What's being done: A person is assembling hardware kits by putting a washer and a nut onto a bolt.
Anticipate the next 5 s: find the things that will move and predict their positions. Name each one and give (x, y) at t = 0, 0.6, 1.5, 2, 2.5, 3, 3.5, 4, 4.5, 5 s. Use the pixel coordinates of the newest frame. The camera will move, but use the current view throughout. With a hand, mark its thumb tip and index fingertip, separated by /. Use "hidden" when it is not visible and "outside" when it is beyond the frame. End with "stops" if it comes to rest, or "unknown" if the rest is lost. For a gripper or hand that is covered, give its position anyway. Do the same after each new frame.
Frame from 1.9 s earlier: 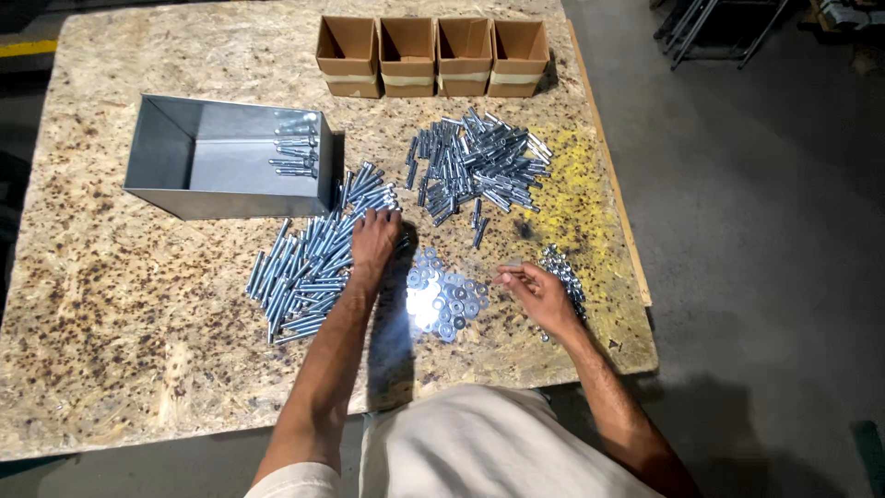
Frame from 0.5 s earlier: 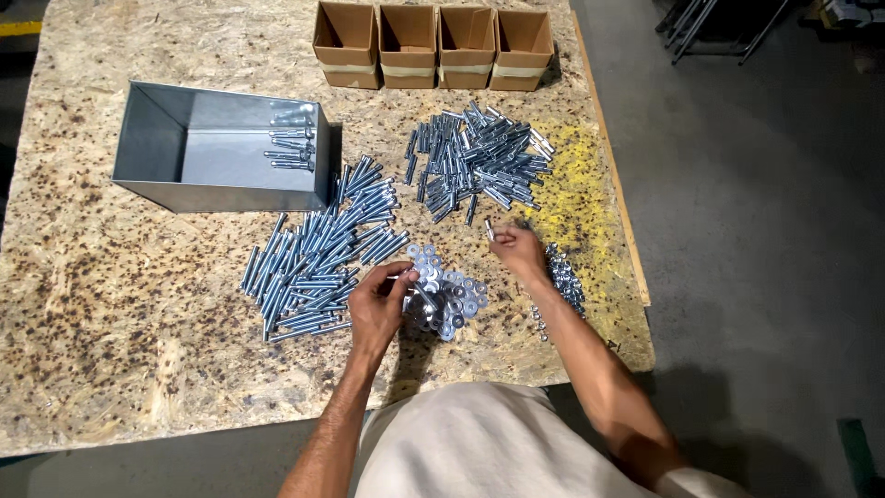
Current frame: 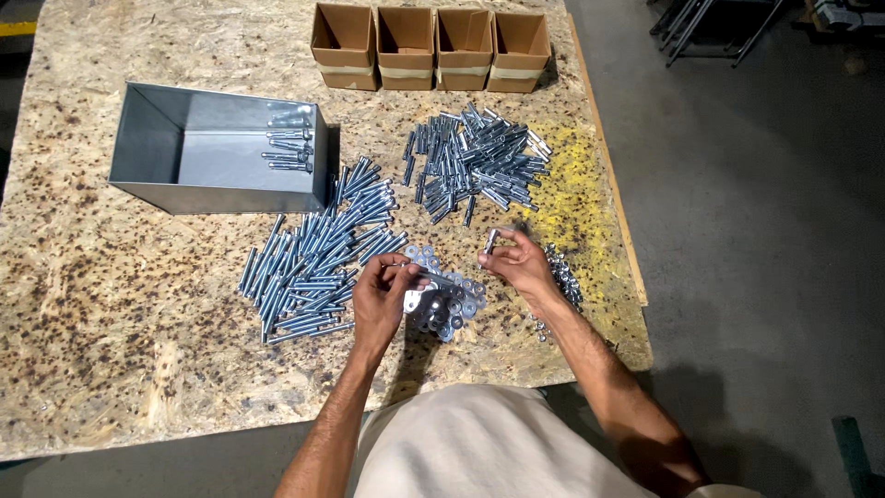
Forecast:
long steel bolt: (429, 275) (422, 274) (424, 271) (425, 275) (430, 266) (438, 260) (432, 271) (422, 262) stops
steel anchor sleeve: (491, 243) (475, 264) (481, 253) (481, 257) (483, 257) (481, 254) (458, 266) (422, 262) stops
left hand: (412, 267)/(408, 263) (403, 260)/(400, 252) (407, 257)/(402, 251) (406, 261)/(402, 255) (409, 260)/(403, 256) (419, 260)/(410, 258) (430, 273)/(425, 265) (396, 267)/(397, 259) (399, 266)/(402, 259) (402, 264)/(404, 256)
right hand: (483, 258)/(496, 232) (471, 271)/(476, 255) (476, 254)/(481, 237) (477, 258)/(479, 246) (480, 256)/(483, 249) (480, 250)/(482, 245) (445, 271)/(450, 262) (509, 265)/(512, 254) (519, 279)/(522, 268) (487, 290)/(486, 281)

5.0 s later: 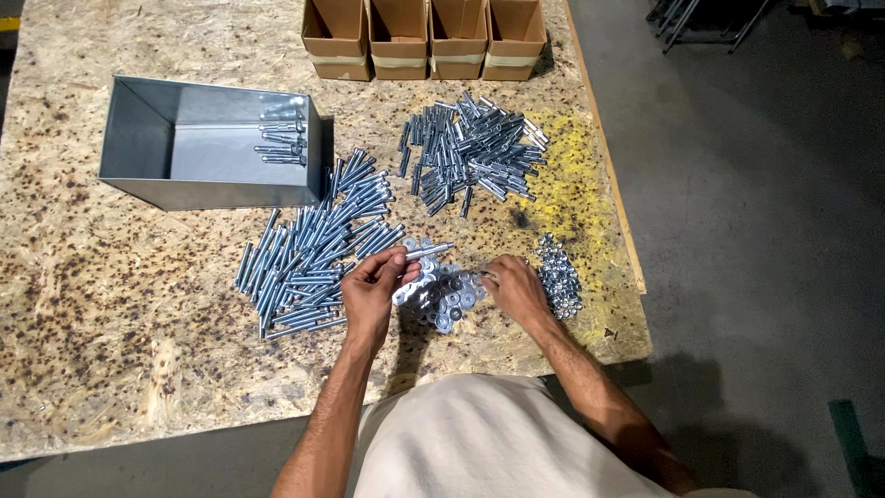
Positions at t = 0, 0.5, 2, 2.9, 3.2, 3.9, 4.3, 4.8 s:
long steel bolt: (426, 252) (426, 254) (427, 250) (440, 253) stops
steel anchor sleeve: (425, 252) (424, 254) (425, 252) (437, 253) (440, 255) stops
flat steel washer: hidden hidden (441, 247) (455, 248) (458, 251) (464, 252) stops
left hand: (401, 256)/(402, 248) (401, 258)/(403, 250) (401, 257)/(401, 248) (412, 257)/(412, 248) (416, 258)/(415, 248) stops
right hand: (486, 281)/(486, 272) (471, 281)/(471, 269) (528, 260)/(526, 250) (470, 254)/(470, 237) stops

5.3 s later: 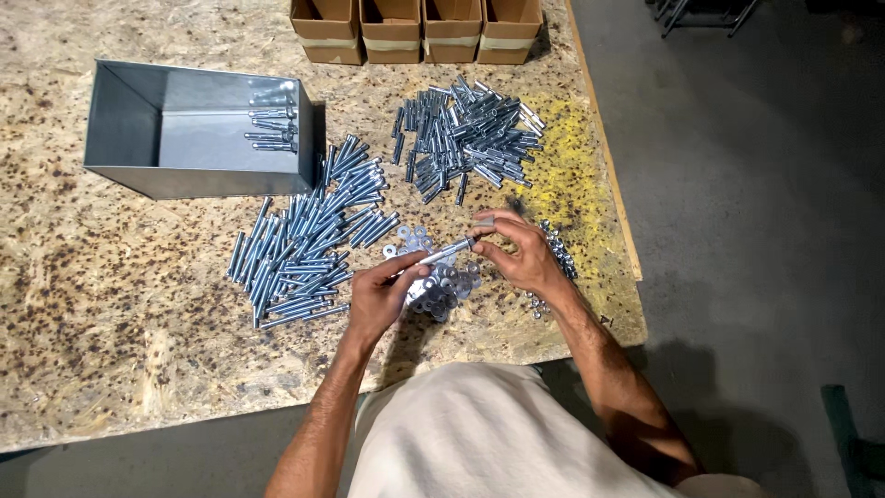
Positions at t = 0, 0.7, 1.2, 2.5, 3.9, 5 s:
long steel bolt: (442, 253) (269, 122) (270, 156) (266, 169) stops
steel anchor sleeve: (444, 253) (269, 118) (271, 151) (267, 169) stops
flat steel washer: (467, 243) (289, 113) (293, 158) hidden hidden (286, 174)
small hex nut: (472, 242) (293, 111) (299, 159) hidden hidden (290, 175)
long steel bolt: hidden hidden hidden (386, 245) (408, 254) (438, 282)
left hand: (426, 267)/(425, 250) (255, 135)/(250, 131) (241, 129)/(249, 121) (395, 252)/(395, 241) (396, 234)/(390, 227) (428, 287)/(437, 282)
right hand: (474, 247)/(472, 236) (489, 232)/(488, 220) (497, 232)/(495, 220) (479, 292)/(475, 282) (460, 297)/(461, 289) (456, 286)/(452, 273)

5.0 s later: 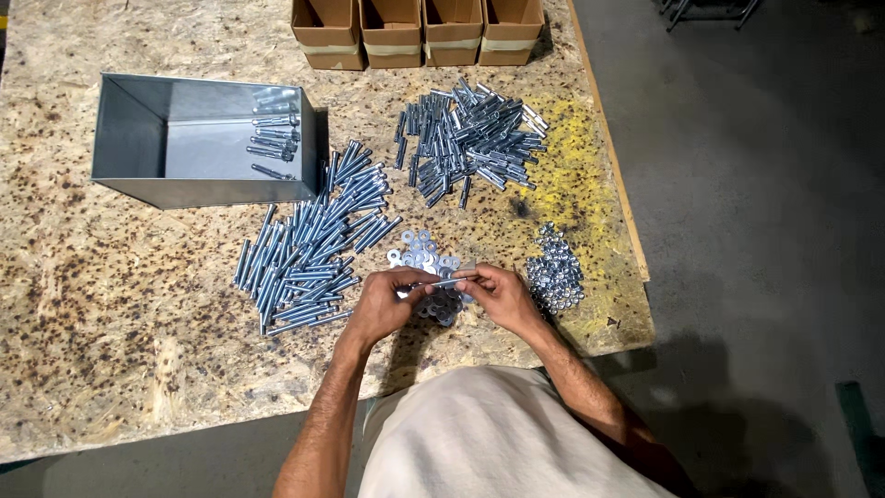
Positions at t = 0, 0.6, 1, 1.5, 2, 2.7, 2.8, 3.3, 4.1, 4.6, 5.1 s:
long steel bolt: (441, 282) (449, 272) (437, 265) (433, 263) (430, 269) (458, 256) (479, 248) (509, 248) (484, 242) (476, 241) (452, 244)
steel anchor sleeve: hidden hidden hidden hidden hidden hidden hidden hidden (476, 231) (494, 250) (503, 234)
left hand: (430, 287)/(440, 282) (434, 283)/(439, 270) (426, 278)/(431, 273) (418, 277)/(424, 271) (412, 280)/(416, 274) (448, 271)/(451, 260) (467, 262)/(470, 251) (444, 189)/(434, 183) (463, 244)/(468, 234) (470, 253)/(469, 252) (428, 252)/(423, 245)
right hand: (459, 285)/(455, 273) (467, 271)/(462, 260) (501, 260)/(499, 241) (533, 254)/(531, 246) (463, 279)/(465, 273) (475, 254)/(471, 244) (486, 246)/(479, 239) (511, 243)/(507, 239) (480, 236)/(474, 231) (480, 251)/(480, 243) (519, 234)/(528, 219)

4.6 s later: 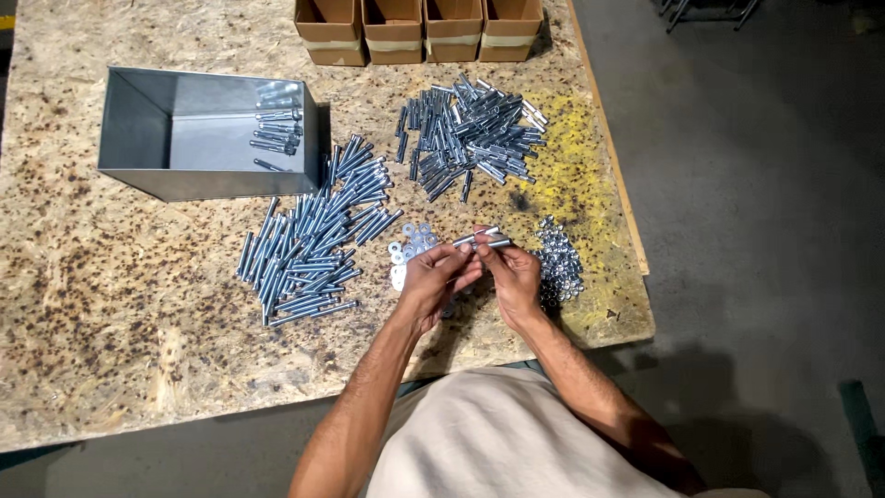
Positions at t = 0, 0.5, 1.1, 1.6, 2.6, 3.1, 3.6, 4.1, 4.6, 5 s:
long steel bolt: (474, 237) (450, 239) (466, 240) (418, 239) (429, 248) (427, 248) (427, 248) (428, 246) (433, 242) (439, 247)
steel anchor sleeve: (492, 245) (501, 229) (478, 235) (419, 238) (428, 248) (426, 248) (426, 248) (427, 245) (431, 244) (438, 247)
flat steel washer: hidden hidden hidden hidden hidden hidden hidden (480, 258) (458, 237) (460, 242)
left hand: (469, 249)/(468, 248) (427, 247)/(422, 241) (448, 250)/(444, 238) (395, 246)/(394, 238) (407, 254)/(406, 246) (405, 255)/(405, 246) (404, 255)/(403, 246) (406, 254)/(404, 245) (411, 251)/(408, 241) (420, 256)/(417, 244)
right hand: (478, 246)/(478, 238) (517, 230)/(525, 215) (469, 242)/(481, 222) (555, 213)/(517, 226) (478, 277)/(476, 267) (512, 250)/(513, 261) (492, 268)/(487, 265) (481, 262)/(481, 259) (458, 250)/(465, 242) (459, 257)/(466, 233)

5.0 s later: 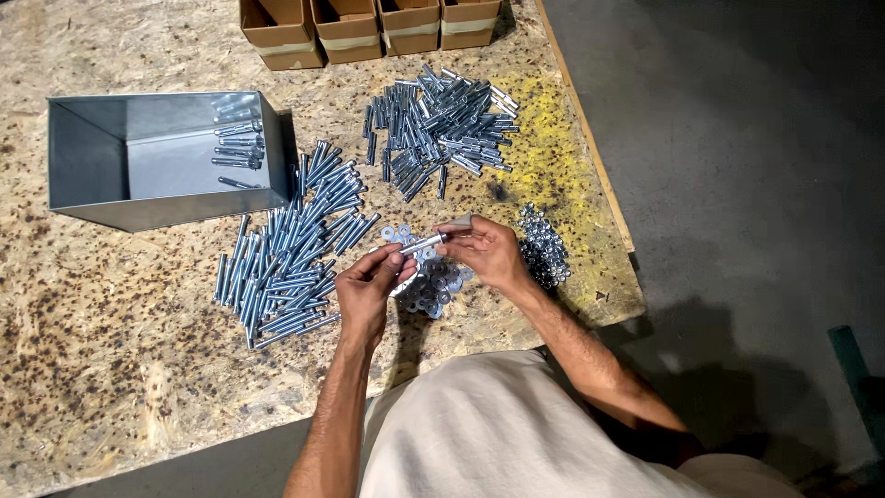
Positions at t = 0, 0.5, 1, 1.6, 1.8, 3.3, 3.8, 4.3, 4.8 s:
long steel bolt: (419, 245) (414, 245) (417, 246) (426, 246) (426, 246) (386, 219) (224, 154) (246, 176) (251, 180)
steel anchor sleeve: (418, 245) (412, 245) (416, 246) (426, 246) (427, 245) (389, 218) (227, 154) (247, 176) (253, 180)
flat steel washer: (440, 238) (429, 239) (432, 240) (445, 242) (446, 241) (414, 220) (252, 158) (266, 177) (274, 180)
small hex nut: hidden hidden (482, 228) (453, 241) (455, 238) (418, 221) (258, 160) (272, 177) (280, 182)
left hand: (400, 256)/(397, 245) (391, 257)/(390, 245) (395, 258)/(394, 246) (403, 254)/(400, 243) (407, 256)/(402, 244) (364, 224)/(366, 214) (187, 152)/(191, 147) (204, 170)/(213, 165) (218, 168)/(210, 161)
right hand: (441, 253)/(445, 228) (513, 229)/(511, 227) (488, 236)/(489, 221) (462, 251)/(456, 231) (464, 246)/(458, 236) (425, 238)/(420, 210) (444, 232)/(439, 209) (455, 218)/(450, 201) (440, 209)/(436, 198)

